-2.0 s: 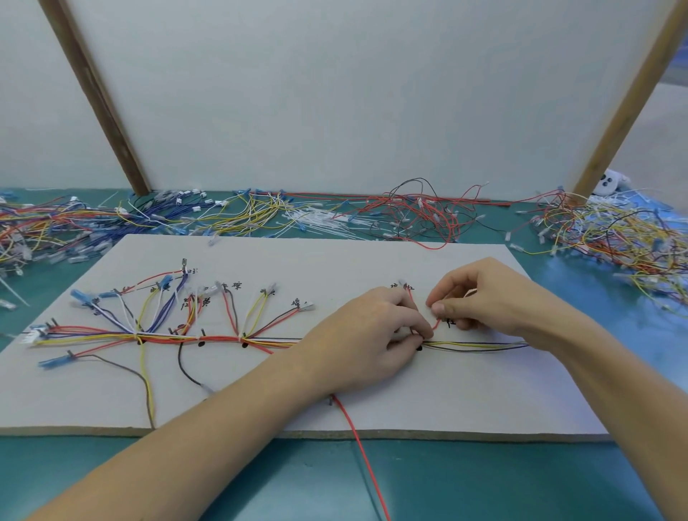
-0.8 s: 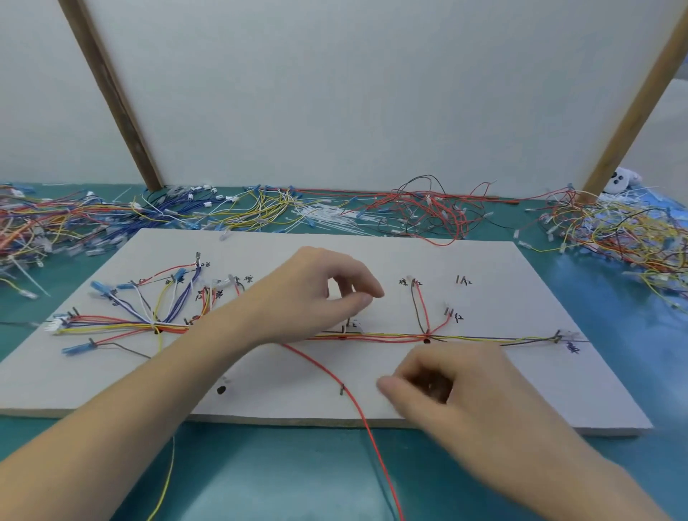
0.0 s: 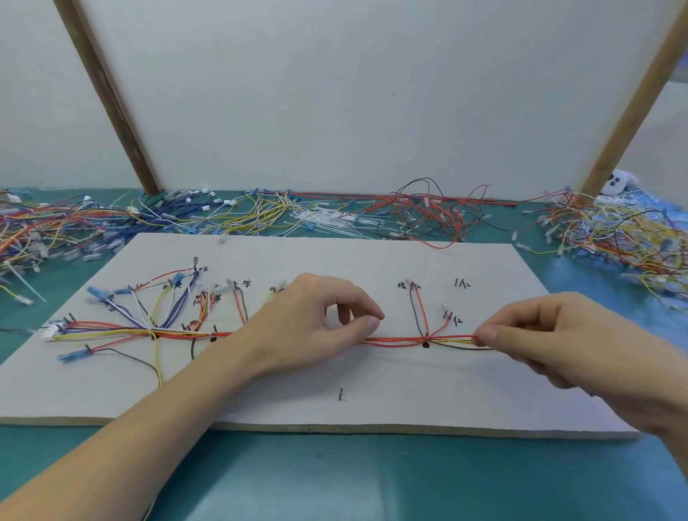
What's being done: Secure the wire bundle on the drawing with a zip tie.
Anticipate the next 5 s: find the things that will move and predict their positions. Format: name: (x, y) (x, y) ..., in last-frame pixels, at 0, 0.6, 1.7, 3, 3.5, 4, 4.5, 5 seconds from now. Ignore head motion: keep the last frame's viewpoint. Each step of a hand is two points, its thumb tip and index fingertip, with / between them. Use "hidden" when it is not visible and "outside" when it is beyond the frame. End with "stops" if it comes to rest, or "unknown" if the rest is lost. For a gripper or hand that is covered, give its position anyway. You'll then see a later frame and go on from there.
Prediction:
long red wire: (449, 337) (458, 323) (446, 302) (450, 299) (429, 306) stops
left hand: (368, 317)/(378, 318) (426, 332)/(438, 331) (425, 334)/(439, 333) (409, 332)/(438, 330) (422, 332)/(440, 331) (426, 333)/(439, 332) (316, 272)/(330, 273) (305, 267)/(314, 267)
right hand: (476, 336)/(477, 351) (471, 309)/(484, 316) (456, 276)/(458, 276) (456, 280)/(442, 269) (456, 289)/(443, 288) (429, 310)/(416, 307) (423, 285)/(411, 288) (348, 223)/(339, 230)

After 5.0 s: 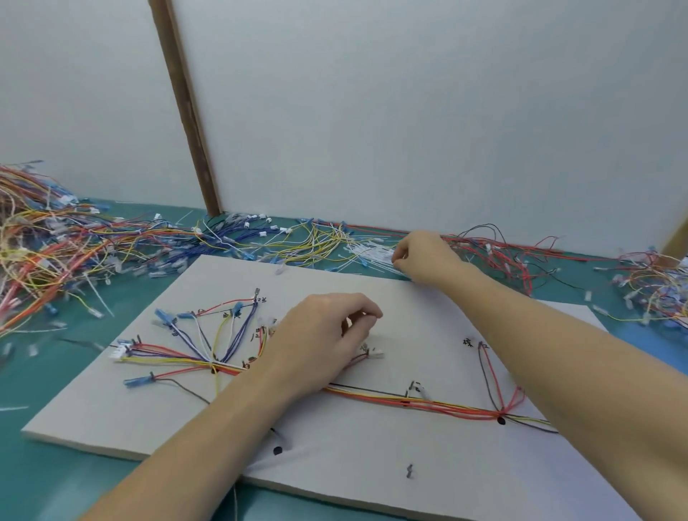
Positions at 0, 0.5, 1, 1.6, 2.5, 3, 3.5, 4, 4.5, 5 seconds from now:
white zip tie: hidden hidden hidden (389, 258) (417, 356) (409, 372) (414, 360) (430, 335) (429, 328) (409, 371)
left hand: (371, 314)/(380, 315) (362, 305)/(378, 305) (361, 309)/(377, 308) (365, 311)/(381, 310) (389, 309)/(394, 290) (393, 323)/(402, 325) (393, 329)/(403, 314) (392, 403)/(390, 393) (385, 396)/(390, 392) (387, 395)/(409, 393)
right hand: (407, 264)/(396, 270) (397, 254)/(398, 256) (426, 245)/(417, 248) (395, 261)/(390, 264) (412, 330)/(405, 318) (402, 338)/(402, 339) (424, 315)/(418, 308) (426, 324)/(426, 312) (423, 328)/(423, 316) (404, 352)/(400, 348)

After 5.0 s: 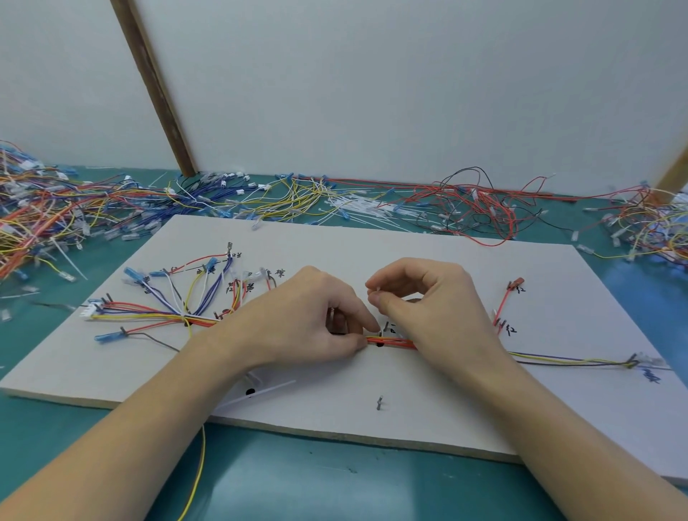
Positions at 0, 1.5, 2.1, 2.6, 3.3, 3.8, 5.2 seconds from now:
white zip tie: (381, 312) (387, 322) (373, 326) (372, 320) (376, 318) stops
left hand: (359, 336)/(381, 333) (393, 331)/(380, 333) (383, 328)/(356, 300) (378, 328)/(371, 315) (375, 322)/(375, 317) stops
right hand: (376, 295)/(370, 290) (385, 314)/(374, 313) (383, 309)/(372, 310) (380, 307)/(375, 313) (385, 315)/(380, 306) (387, 317)/(381, 313) (385, 316)/(380, 313)

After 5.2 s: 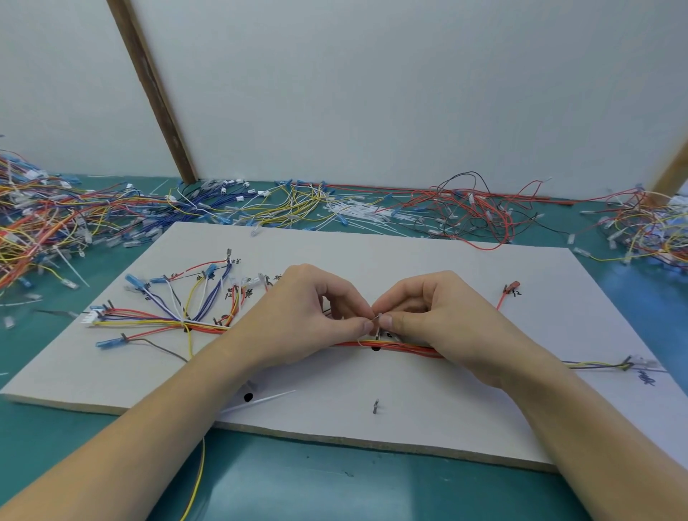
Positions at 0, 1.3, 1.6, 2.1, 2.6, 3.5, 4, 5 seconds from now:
right hand: (380, 320)/(376, 317) (379, 327)/(376, 312) (381, 318)/(376, 304) (384, 314)/(373, 298) (391, 307)/(380, 290) (380, 298)/(377, 308) stops

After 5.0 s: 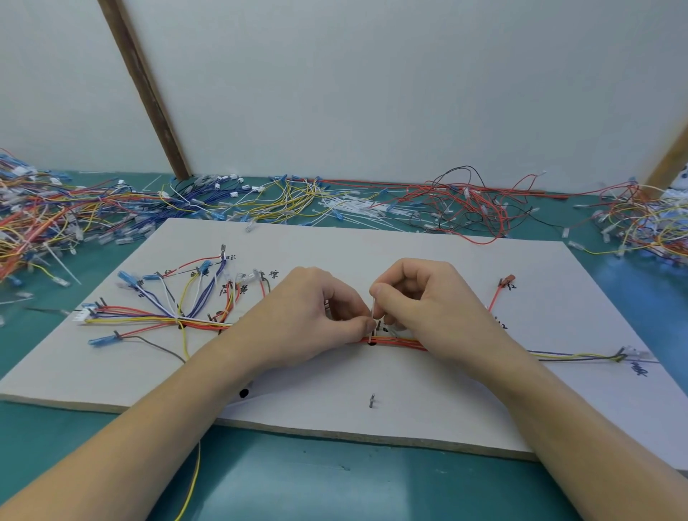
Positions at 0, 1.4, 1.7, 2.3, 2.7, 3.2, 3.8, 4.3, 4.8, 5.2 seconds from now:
white zip tie: (372, 318) (372, 318) (373, 318) (372, 317) (372, 318) (371, 317) (369, 316) (372, 320) (373, 333) (373, 333)
left hand: (368, 322)/(372, 323) (374, 318)/(364, 328) (370, 323)/(370, 328) (373, 327)/(360, 330) (375, 327)/(368, 331) (375, 329)/(367, 335) (377, 329)/(363, 335) stops
right hand: (376, 288)/(376, 299) (369, 298)/(372, 308) (372, 296)/(375, 305) (368, 298)/(370, 305) (375, 297)/(371, 305) (371, 295)/(368, 300) (370, 291)/(370, 299) (371, 294)/(372, 298) (392, 200)/(393, 214) (357, 222)/(365, 218)

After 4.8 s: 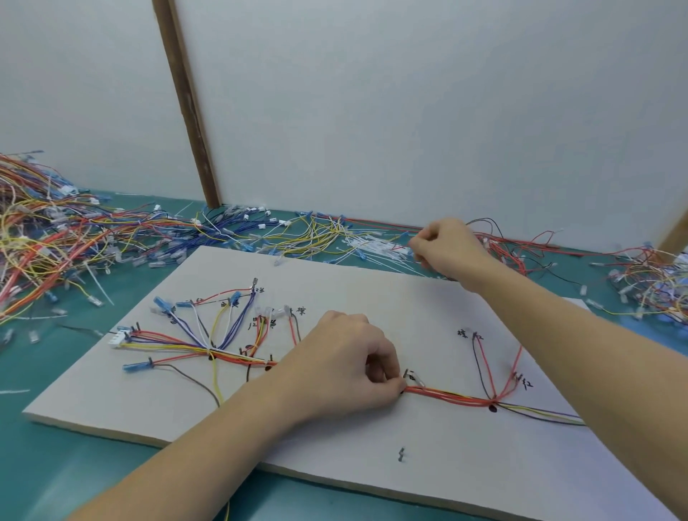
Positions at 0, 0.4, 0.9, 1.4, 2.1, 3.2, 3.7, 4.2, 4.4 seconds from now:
white zip tie: (403, 382) (402, 381) (401, 382) (410, 363) hidden (428, 387) hidden hidden hidden
white zip tie: hidden hidden (398, 249) (484, 285) (481, 328) (505, 318) (510, 318) (519, 340) (525, 340)
left hand: (406, 378)/(394, 382) (403, 375)/(391, 378) (403, 377)/(387, 379) (409, 379)/(422, 334) (473, 313)/(475, 286) (467, 333)/(470, 321) (471, 347)/(477, 336) (478, 399)/(467, 385) (478, 400)/(467, 390)
right hand: (418, 247)/(418, 260) (379, 263)/(387, 260) (411, 252)/(407, 256) (486, 289)/(477, 270) (473, 328)/(466, 341) (520, 318)/(497, 301) (511, 316)/(500, 311) (512, 327)/(503, 328) (518, 323)/(508, 323)

